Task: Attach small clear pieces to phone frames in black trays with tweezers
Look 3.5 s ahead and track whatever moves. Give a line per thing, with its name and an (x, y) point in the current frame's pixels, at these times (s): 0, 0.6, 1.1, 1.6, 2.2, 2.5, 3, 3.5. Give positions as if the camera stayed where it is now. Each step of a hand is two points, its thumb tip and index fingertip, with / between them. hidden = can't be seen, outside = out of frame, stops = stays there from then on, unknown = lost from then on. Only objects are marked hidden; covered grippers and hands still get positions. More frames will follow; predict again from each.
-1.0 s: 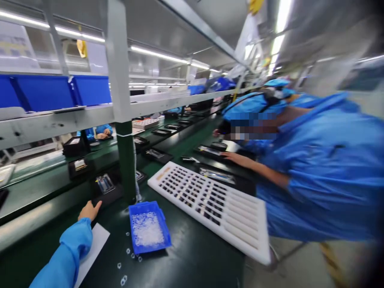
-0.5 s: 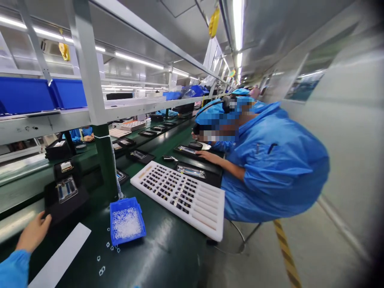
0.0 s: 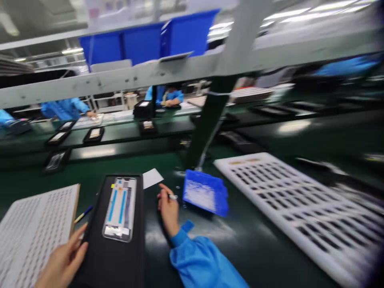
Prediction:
black tray with phone frame: (118, 220) (118, 245) (119, 239) stops
blue pen tool with cream tip: (84, 214) (84, 214) (73, 198) (42, 199) (35, 199) (69, 208) (89, 222) (92, 225)
black tweezers: hidden (144, 211) (133, 214) (133, 213) (133, 211) (127, 220) (130, 221) (130, 221)
left hand: (85, 242)/(88, 224) (79, 243)/(83, 234) (75, 212)/(76, 209) (56, 201)/(56, 199) (54, 197)/(53, 199) (88, 213)/(88, 214) (110, 222)/(110, 221) (111, 223)/(111, 222)
right hand: (164, 189)/(158, 185) (142, 209)/(135, 200) (131, 213)/(126, 206) unknown

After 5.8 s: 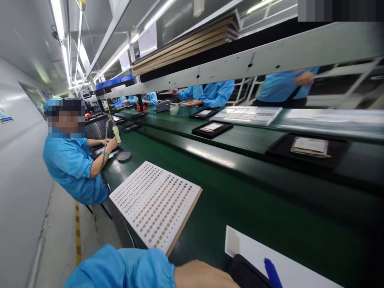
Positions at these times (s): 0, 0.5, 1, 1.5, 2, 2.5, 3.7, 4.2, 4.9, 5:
blue pen tool with cream tip: hidden hidden outside (233, 278) outside (243, 279) (231, 269) (228, 264) outside outside

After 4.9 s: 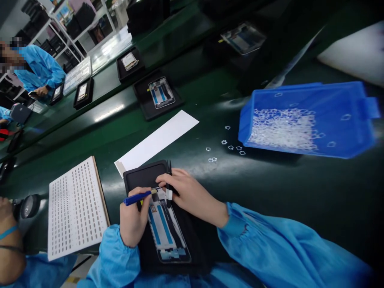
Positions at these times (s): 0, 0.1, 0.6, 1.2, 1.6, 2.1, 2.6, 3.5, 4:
blue pen tool with cream tip: (139, 197) (139, 197) (149, 199) (146, 205) (131, 200) (154, 207) (157, 206) (129, 177) (134, 178)
black tweezers: (170, 181) (169, 180) (170, 178) (170, 179) (170, 179) (170, 178) (171, 177) (155, 157) hidden
left hand: (147, 195)/(147, 191) (147, 194)/(147, 190) (153, 195)/(156, 190) (152, 199)/(154, 197) (143, 195)/(139, 194) (153, 197)/(158, 195) (143, 201)/(151, 194) (122, 182)/(126, 172) (126, 182)/(130, 168)
right hand: (177, 189)/(157, 184) (176, 188)/(158, 184) (175, 187)/(158, 185) (175, 187)/(158, 185) (172, 187)/(158, 184) (176, 188)/(158, 185) (172, 188)/(158, 184) (140, 159)/(145, 161) (120, 151)/(126, 152)

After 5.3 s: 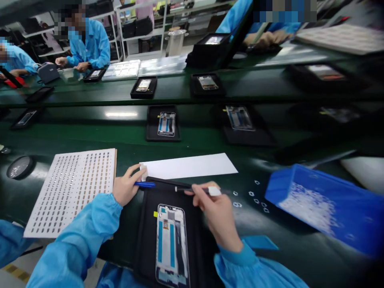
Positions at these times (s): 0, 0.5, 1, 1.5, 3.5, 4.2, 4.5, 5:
black tray with phone frame: (164, 124) (164, 124) (164, 124) (164, 124) (143, 122) (178, 222) (183, 230) (180, 223)
blue pen tool with cream tip: (144, 185) (173, 198) (175, 200) (176, 200) (127, 126) (135, 237) (98, 225) (78, 157)
black tweezers: (195, 190) (209, 214) (209, 215) (207, 218) hidden (232, 202) (202, 210) (185, 193)
left hand: (141, 180)/(147, 172) (172, 202)/(166, 206) (173, 203)/(166, 206) (173, 204)/(169, 205) (131, 131)/(128, 132) (147, 243)/(139, 227) (107, 217)/(112, 222) (87, 158)/(86, 155)
right hand: (190, 182)/(195, 191) (191, 205)/(193, 214) (191, 206)/(193, 215) (190, 208)/(193, 216) unknown

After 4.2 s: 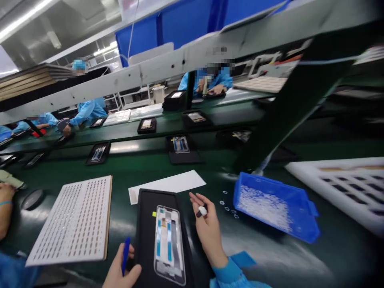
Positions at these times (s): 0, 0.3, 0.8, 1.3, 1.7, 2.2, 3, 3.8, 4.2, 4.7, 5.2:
black tray with phone frame: (165, 240) (165, 245) (162, 236) (165, 257) stops
blue pen tool with cream tip: (125, 256) (92, 237) (82, 184) (86, 186) (76, 186) (122, 217) (138, 203) (142, 217) (151, 218) (156, 228) (148, 213)
black tweezers: (201, 211) (181, 223) (168, 210) (172, 204) (170, 202) (168, 222) (181, 223) (179, 216) (179, 219) stops
left hand: (135, 259)/(131, 249) (100, 227)/(105, 237) (89, 185)/(89, 183) (92, 188)/(91, 186) (88, 184)/(85, 185) (140, 214)/(137, 214) (150, 206)/(145, 206) (152, 219)/(151, 218) (160, 220)/(160, 219) (164, 227)/(166, 225) (157, 218)/(157, 217)
right hand: (194, 202)/(194, 196) (176, 213)/(172, 205) (173, 216)/(156, 207) (165, 205)/(162, 200) (164, 204)/(162, 198) (149, 214)/(155, 209) (167, 217)/(171, 214) (180, 219)/(170, 214) (181, 227)/(168, 221) (181, 226)/(172, 225) (180, 226)/(172, 226)

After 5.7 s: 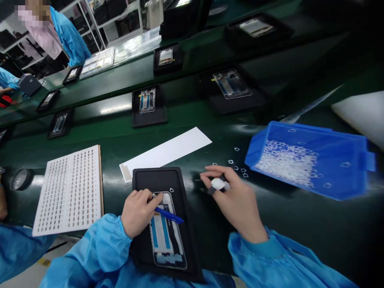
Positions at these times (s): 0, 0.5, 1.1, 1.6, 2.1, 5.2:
blue pen tool with cream tip: (165, 214) (140, 199) (132, 187) (131, 187) (154, 187) (66, 131)
black tweezers: (216, 185) (179, 170) (133, 156) (140, 154) (185, 188) (197, 179)
left hand: (153, 201)/(161, 193) (131, 188)/(137, 178) (118, 183)/(128, 172) (118, 182)/(128, 171) (152, 188)/(155, 188) (78, 134)/(79, 133)
right hand: (200, 178)/(200, 171) (164, 166)/(158, 163) (125, 158)/(131, 159) (129, 153)/(139, 156) (169, 185)/(176, 193) (189, 177)/(183, 172)

